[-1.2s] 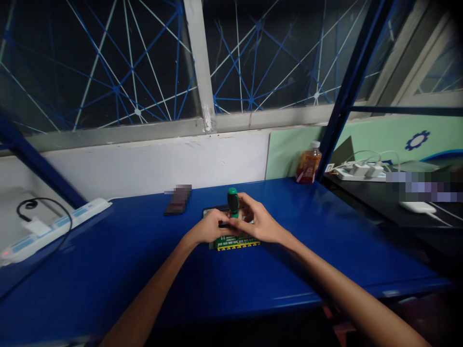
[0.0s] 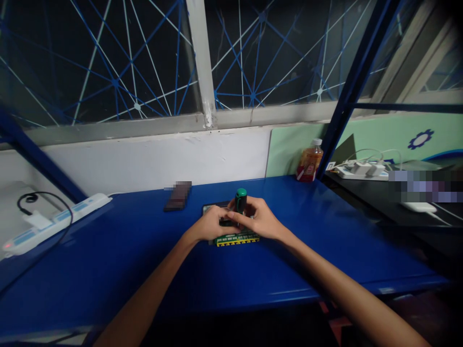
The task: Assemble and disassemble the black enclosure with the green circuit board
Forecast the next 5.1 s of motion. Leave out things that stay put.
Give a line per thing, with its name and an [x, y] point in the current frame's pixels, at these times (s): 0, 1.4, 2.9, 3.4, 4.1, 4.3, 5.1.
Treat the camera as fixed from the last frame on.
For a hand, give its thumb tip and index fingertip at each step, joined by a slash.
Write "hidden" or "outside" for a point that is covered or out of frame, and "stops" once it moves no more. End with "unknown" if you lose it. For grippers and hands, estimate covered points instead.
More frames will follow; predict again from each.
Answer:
green and black screwdriver: [240, 203] [240, 203] [241, 201] [249, 193] [293, 168] [283, 170] [219, 195]
left hand: [241, 231]/[240, 229] [241, 232]/[240, 229] [242, 232]/[242, 230] [241, 230]/[242, 228] [267, 218]/[271, 214] [253, 212]/[255, 210] [220, 220]/[221, 219]
right hand: [230, 215]/[229, 211] [231, 217]/[233, 214] [233, 213]/[232, 207] [238, 202]/[239, 197] [280, 169]/[282, 170] [271, 175]/[273, 173] [209, 200]/[220, 204]

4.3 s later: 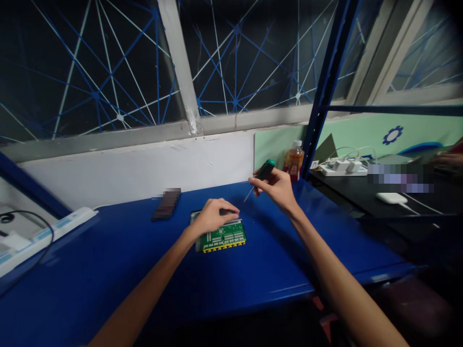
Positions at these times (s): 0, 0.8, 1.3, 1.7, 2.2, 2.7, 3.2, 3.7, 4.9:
green and black screwdriver: [263, 174] [203, 202] [200, 203] [202, 203] [201, 202] [202, 205] [199, 203] [201, 203] [203, 201]
left hand: [238, 216]/[241, 214] [207, 226]/[209, 225] [208, 227]/[210, 228] [209, 227]/[211, 227] [210, 226]/[211, 227] [208, 224]/[209, 224] stops
right hand: [251, 180]/[254, 177] [192, 208]/[205, 210] [192, 211]/[207, 213] [189, 205]/[203, 204] [190, 207]/[206, 207] [190, 213]/[200, 209] [192, 212]/[204, 210] [192, 212]/[203, 210] [192, 209]/[198, 200]

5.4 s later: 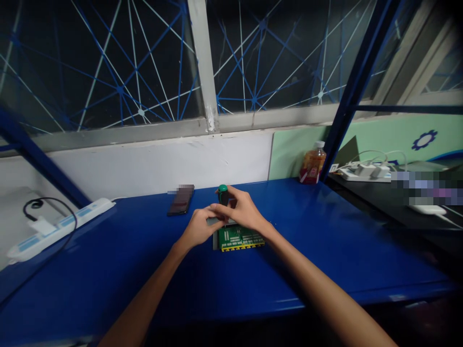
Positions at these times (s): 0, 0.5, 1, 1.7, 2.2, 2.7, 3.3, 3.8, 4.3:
green and black screwdriver: [224, 198] [222, 199] [221, 198] [230, 192] [269, 172] [284, 195] [276, 201] stops
green circuit board with yellow ports: [241, 237] [241, 237] [241, 237] [241, 237] [241, 237] [241, 237] [240, 236] [240, 237] [236, 215]
left hand: [226, 221]/[228, 222] [226, 221]/[227, 222] [226, 220]/[226, 221] [225, 225]/[230, 220] [236, 217]/[239, 216] [275, 220]/[280, 221] [238, 240]/[237, 226] [236, 254]/[235, 229] [231, 226]/[231, 207]
right hand: [213, 206]/[218, 200] [215, 208]/[220, 206] [215, 207]/[223, 207] [220, 194]/[227, 199] [257, 169]/[257, 174] [273, 195]/[281, 198] [268, 202]/[278, 199] [272, 193]/[281, 196] [258, 211]/[261, 199]

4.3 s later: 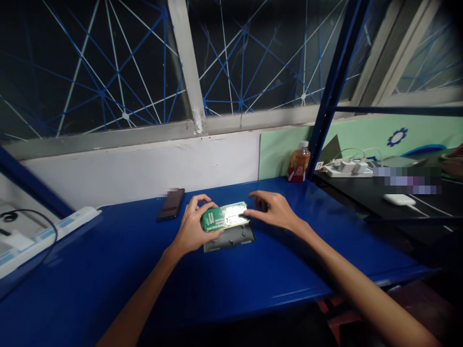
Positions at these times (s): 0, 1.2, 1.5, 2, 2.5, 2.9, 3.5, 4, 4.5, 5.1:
green circuit board with yellow ports: [225, 217] [230, 204] [232, 204] [227, 205] [225, 208] [225, 209] [226, 209] [227, 204] stops
left hand: [220, 228]/[220, 209] [217, 217]/[209, 193] [216, 217]/[211, 196] [210, 207]/[209, 221] [208, 205]/[204, 225] [208, 204]/[203, 226] [210, 205]/[204, 227] [210, 205]/[211, 222] [214, 211]/[215, 206] [214, 213]/[209, 195]
right hand: [246, 212]/[249, 199] [245, 214]/[249, 191] [245, 211]/[249, 187] [250, 199]/[244, 195] [247, 203]/[243, 197] [246, 203]/[241, 197] [247, 204]/[245, 203] [250, 202]/[247, 196] [246, 209]/[248, 199] [245, 216]/[242, 194]

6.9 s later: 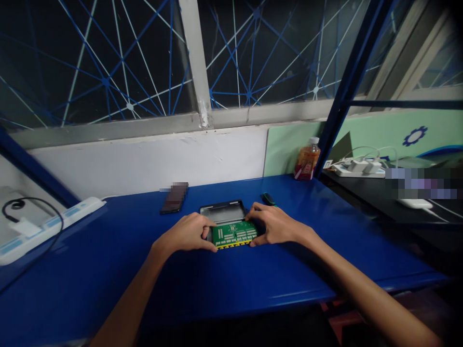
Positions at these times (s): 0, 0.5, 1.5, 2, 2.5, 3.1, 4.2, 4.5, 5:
green and black screwdriver: [268, 200] [268, 200] [279, 185] [273, 188] [269, 184] [254, 186] [254, 186] [255, 187] [239, 196]
left hand: [216, 252]/[218, 235] [214, 250]/[221, 229] [241, 251]/[237, 227] [240, 249]/[236, 228] [235, 225]/[238, 219] [239, 228]/[240, 225] [236, 220]/[237, 231] [233, 218]/[237, 211] [238, 227]/[240, 226]
right hand: [252, 247]/[246, 221] [250, 245]/[244, 218] [277, 177]/[278, 183] [272, 181]/[273, 184] [271, 173]/[270, 177] [256, 177]/[256, 182] [255, 183]/[257, 177] [255, 183]/[255, 177] [236, 202]/[236, 189]

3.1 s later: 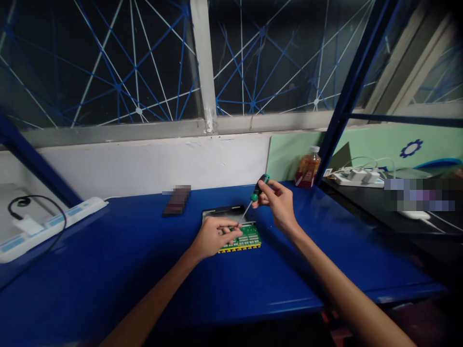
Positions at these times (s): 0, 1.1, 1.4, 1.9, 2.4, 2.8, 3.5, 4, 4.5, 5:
green and black screwdriver: [258, 191] [259, 191] [259, 191] [244, 200] [242, 204] [241, 207] stops
left hand: [242, 232]/[243, 229] [239, 224]/[239, 235] [237, 221]/[240, 215] [241, 231]/[243, 230] [240, 232]/[242, 232] [240, 234]/[242, 233] [240, 233]/[245, 231] [239, 233]/[241, 236] stops
right hand: [260, 182]/[260, 187] [260, 188]/[261, 182] [260, 188]/[259, 182] [241, 206]/[240, 193] [240, 210]/[238, 196] [240, 212]/[237, 198] [240, 218]/[234, 193] [235, 220]/[232, 194] stops

